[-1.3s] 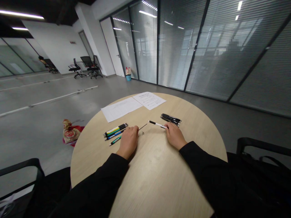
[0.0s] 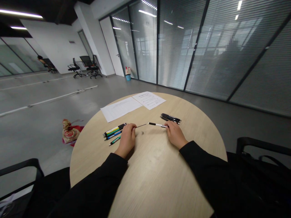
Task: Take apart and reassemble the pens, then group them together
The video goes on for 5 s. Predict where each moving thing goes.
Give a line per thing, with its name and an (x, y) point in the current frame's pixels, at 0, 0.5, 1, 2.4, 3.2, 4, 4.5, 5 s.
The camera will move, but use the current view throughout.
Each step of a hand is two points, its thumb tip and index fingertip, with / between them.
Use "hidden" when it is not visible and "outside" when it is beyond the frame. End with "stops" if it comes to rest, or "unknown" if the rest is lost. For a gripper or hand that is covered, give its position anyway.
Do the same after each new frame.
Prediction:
white pen with black grip: (158, 125) (153, 131) (154, 130) (154, 129) (155, 129) (153, 130) stops
left hand: (135, 129)/(137, 129) (141, 131)/(143, 131) (139, 131)/(140, 130) (141, 133)/(143, 131) (140, 134)/(139, 137) (139, 131)/(139, 133) (139, 132)/(141, 134) (140, 133)/(141, 134)
right hand: (167, 127)/(164, 128) (161, 131)/(158, 130) stops

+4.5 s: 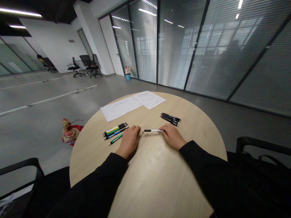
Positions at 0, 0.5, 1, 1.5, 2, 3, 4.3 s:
left hand: (139, 132)/(141, 133) (140, 132)/(141, 134) (141, 133)/(141, 134) (142, 133)/(143, 134) (143, 134)/(144, 133) (143, 135)/(146, 136) (140, 130)/(142, 132)

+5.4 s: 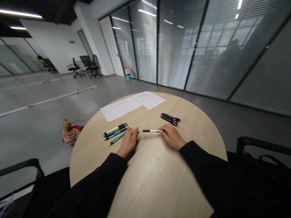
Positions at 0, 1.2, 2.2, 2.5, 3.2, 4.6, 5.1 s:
left hand: (138, 128)/(135, 138) (140, 128)/(136, 138) (143, 131)/(140, 139) (144, 131)/(138, 140) (144, 132)/(141, 139) (144, 133)/(143, 134) (144, 134)/(143, 133)

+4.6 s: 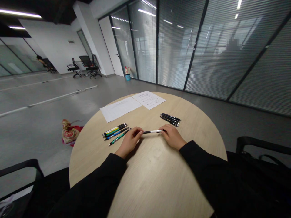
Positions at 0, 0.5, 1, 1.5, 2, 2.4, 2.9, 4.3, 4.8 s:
left hand: (143, 133)/(143, 134) (144, 134)/(142, 133) (143, 132)/(142, 132) (141, 129)/(142, 136) (146, 135)/(144, 134) (142, 131)/(140, 141) (144, 132)/(143, 137) (144, 132)/(144, 139) (146, 134)/(143, 140)

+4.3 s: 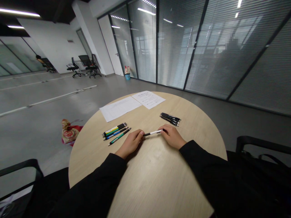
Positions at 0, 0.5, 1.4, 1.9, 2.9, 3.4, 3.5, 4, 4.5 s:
left hand: (144, 132)/(144, 139) (146, 134)/(143, 140) (145, 134)/(144, 139) (145, 134)/(145, 138) (146, 136)/(145, 139) (146, 137)/(146, 138) (146, 138)/(146, 137) (146, 140)/(147, 135) (143, 136)/(144, 135)

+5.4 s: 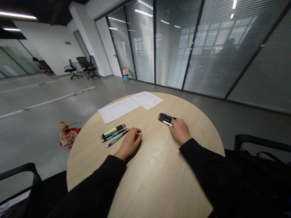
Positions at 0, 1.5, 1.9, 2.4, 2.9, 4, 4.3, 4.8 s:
green pen with black grip: (118, 138) (132, 144) (146, 138) (148, 134) stops
left hand: (141, 135)/(141, 134) (134, 132)/(137, 129) (140, 135)/(142, 131) (141, 134)/(140, 131) (140, 135)/(140, 134) (141, 136)/(141, 139) stops
right hand: (171, 125)/(171, 126) (160, 134)/(160, 136) (157, 135)/(158, 137) (157, 139)/(157, 137) (159, 130)/(159, 133) (161, 129)/(161, 132) (160, 131)/(159, 133) (160, 132)/(159, 133)

